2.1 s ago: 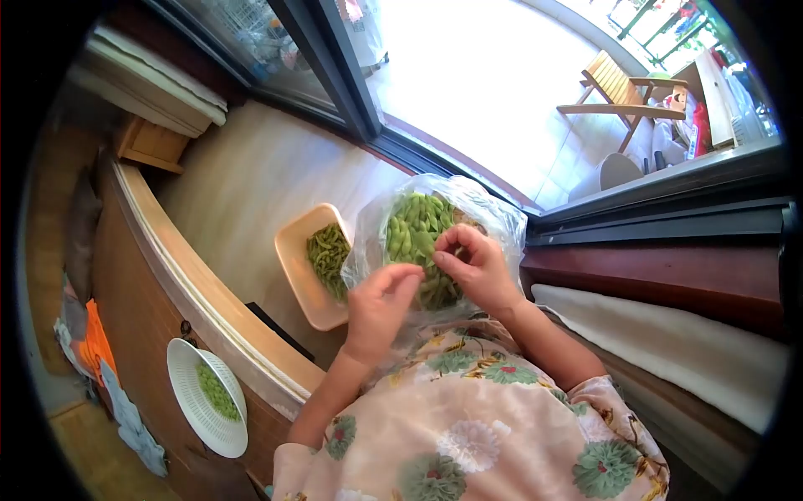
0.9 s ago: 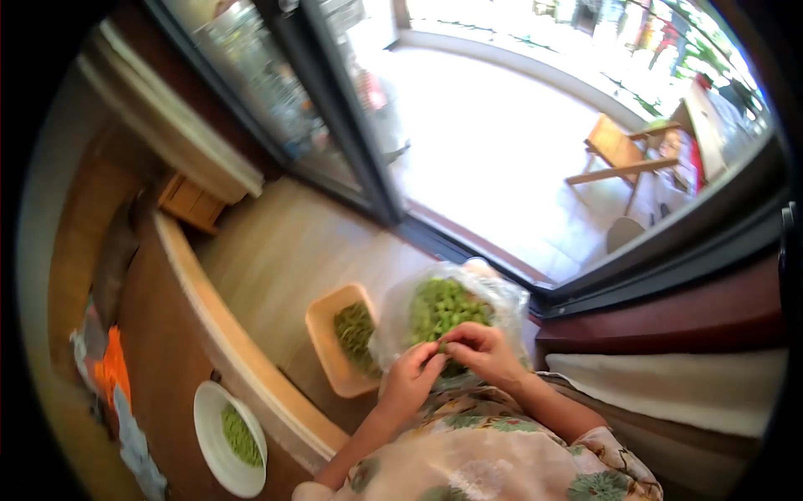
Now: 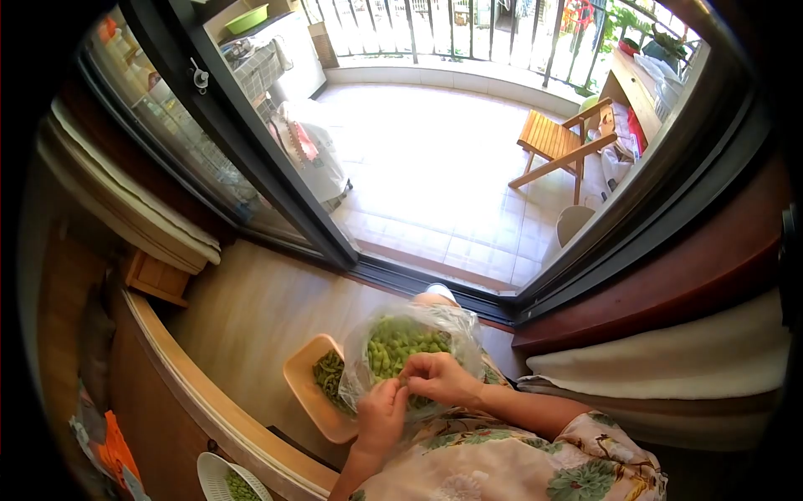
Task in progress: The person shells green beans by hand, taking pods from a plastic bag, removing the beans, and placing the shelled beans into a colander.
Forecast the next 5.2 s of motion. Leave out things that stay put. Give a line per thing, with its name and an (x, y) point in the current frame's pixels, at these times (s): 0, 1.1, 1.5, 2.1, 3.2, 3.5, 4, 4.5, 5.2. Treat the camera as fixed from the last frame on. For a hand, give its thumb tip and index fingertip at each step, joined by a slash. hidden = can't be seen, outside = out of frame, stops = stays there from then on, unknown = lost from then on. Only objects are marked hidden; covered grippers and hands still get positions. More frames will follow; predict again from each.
green bean pod: (401, 381) (393, 371) (395, 367) (397, 365) (400, 375) (398, 374) (390, 365) (388, 359) (393, 359)
left hand: (407, 389)/(401, 389) (390, 374)/(400, 373) (387, 369)/(398, 375) (387, 366)/(399, 374) (392, 377)/(403, 377) (391, 374)/(404, 375) (379, 371)/(391, 371) (398, 379)/(395, 370) (385, 378)/(390, 374)
right hand: (409, 384)/(406, 382) (405, 372)/(402, 370) (408, 366)/(405, 367) (411, 365)/(406, 365) (410, 368)/(403, 369) (408, 366)/(401, 368) (394, 376)/(388, 360) (393, 364)/(387, 351) (395, 366)/(403, 372)

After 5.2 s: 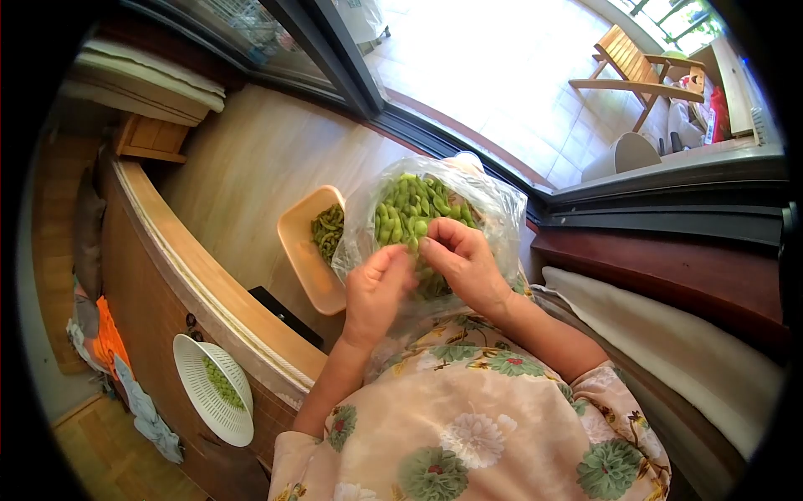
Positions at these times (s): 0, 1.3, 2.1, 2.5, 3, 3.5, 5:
green bean pod: (419, 234) (413, 245) (411, 238) (411, 240) (407, 251) (417, 237) (408, 259)
left hand: (403, 258)/(409, 253) (397, 254)/(415, 256) (408, 257)/(406, 240) (408, 250)/(404, 232) (394, 242)/(397, 235) (310, 237)/(315, 223) (393, 265)/(401, 275)
right hand: (420, 245)/(430, 255) (423, 242)/(428, 252) (422, 247)/(423, 233) (420, 251)/(419, 239) (415, 253)/(416, 247) (426, 242)/(419, 230) (412, 264)/(410, 258)

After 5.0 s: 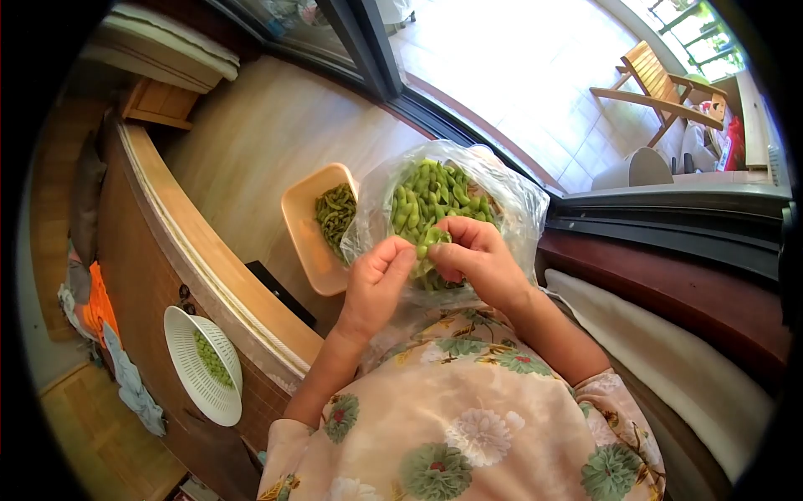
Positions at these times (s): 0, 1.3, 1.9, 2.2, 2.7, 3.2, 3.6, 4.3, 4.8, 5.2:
green bean pod: (428, 247) (434, 238) (448, 228) (445, 231) (442, 241) (426, 239) (429, 242) (447, 220) (426, 235) (423, 245)
left hand: (411, 252)/(417, 262) (414, 250)/(424, 247) (426, 261)/(431, 257) (420, 255)/(424, 260) (419, 255)/(426, 263) (414, 250)/(425, 263) (419, 253)/(431, 263) (380, 251)/(397, 253) (168, 348)/(167, 335) (170, 365)/(166, 355)
right hand: (432, 252)/(430, 246) (435, 234)/(435, 236) (451, 230)/(444, 225) (441, 246)/(436, 241) (441, 245)/(441, 244) (428, 257)/(435, 239) (431, 257)/(423, 258) (440, 231)/(430, 231) (428, 240)/(415, 237) (425, 245)/(415, 245)

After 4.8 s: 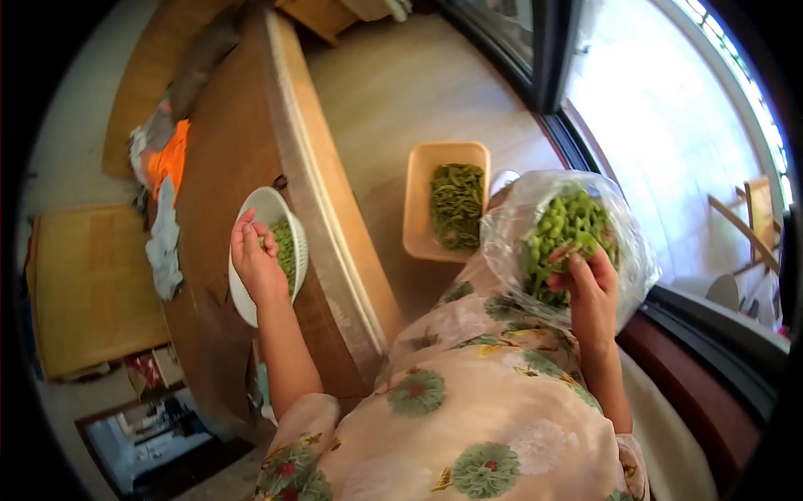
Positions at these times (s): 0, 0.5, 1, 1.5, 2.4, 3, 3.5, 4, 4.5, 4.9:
green bean pod: (575, 250) (569, 257) (549, 268) (434, 201) hidden hidden hidden hidden hidden hidden
left hand: (251, 224)/(256, 211) (236, 242)/(236, 230) (534, 292)/(538, 274) (411, 204)/(425, 213) (541, 270)/(530, 258) (535, 259)/(526, 249) (543, 271)/(541, 263) (552, 273)/(555, 265) (554, 274)/(553, 264) (558, 278)/(554, 272)
right hand: (575, 255)/(565, 248) (572, 258)/(562, 254) (544, 280)/(542, 276) (592, 256)/(590, 244) (575, 264)/(575, 249) (575, 266)/(575, 252) (567, 267)/(563, 260) (578, 269)/(571, 262) (572, 273)/(565, 270) (570, 274)/(566, 270)

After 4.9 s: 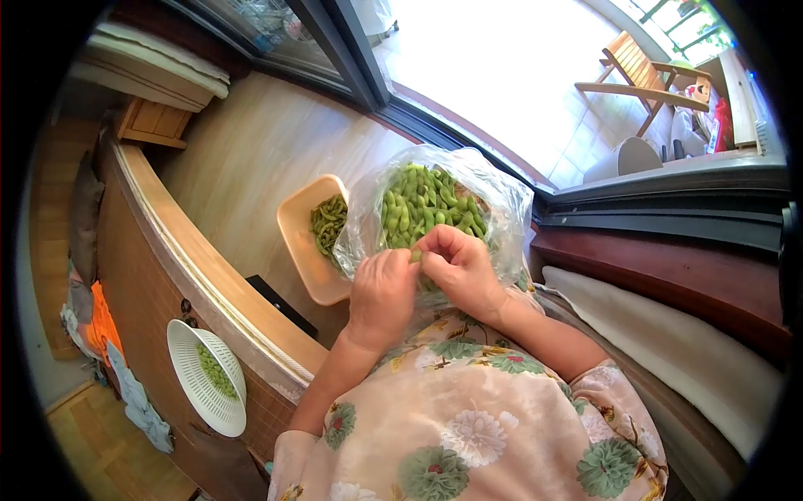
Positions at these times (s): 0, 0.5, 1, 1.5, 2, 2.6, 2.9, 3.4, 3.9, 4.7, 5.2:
left hand: (417, 268)/(409, 265) (415, 266)/(408, 263) (403, 257)/(414, 263) (401, 257)/(412, 272) (406, 257)/(415, 269) (409, 259)/(416, 273) (409, 252)/(420, 262) (398, 243)/(410, 242) (398, 243)/(409, 243) (426, 258)/(433, 255) (425, 255)/(426, 251)
right hand: (427, 257)/(421, 255) (427, 257)/(420, 257) (424, 256)/(417, 256) (424, 258)/(417, 257) (424, 250)/(417, 247) (424, 252)/(427, 241) (426, 264)/(433, 249) (415, 296)/(413, 286) (413, 291)/(411, 279) (436, 248)/(433, 244) (435, 252)/(433, 243)

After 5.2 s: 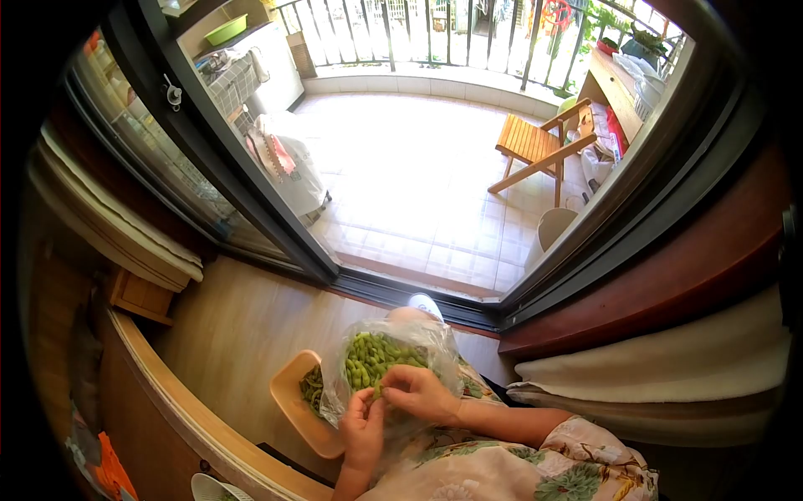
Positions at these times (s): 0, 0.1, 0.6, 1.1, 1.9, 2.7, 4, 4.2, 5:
left hand: (380, 398)/(381, 395) (379, 399)/(379, 398) (376, 403)/(379, 414) (375, 402)/(382, 415) (373, 397)/(375, 399) (369, 403)/(379, 393) (306, 414)/(308, 402) (223, 443)/(222, 432) (228, 493)/(227, 494)

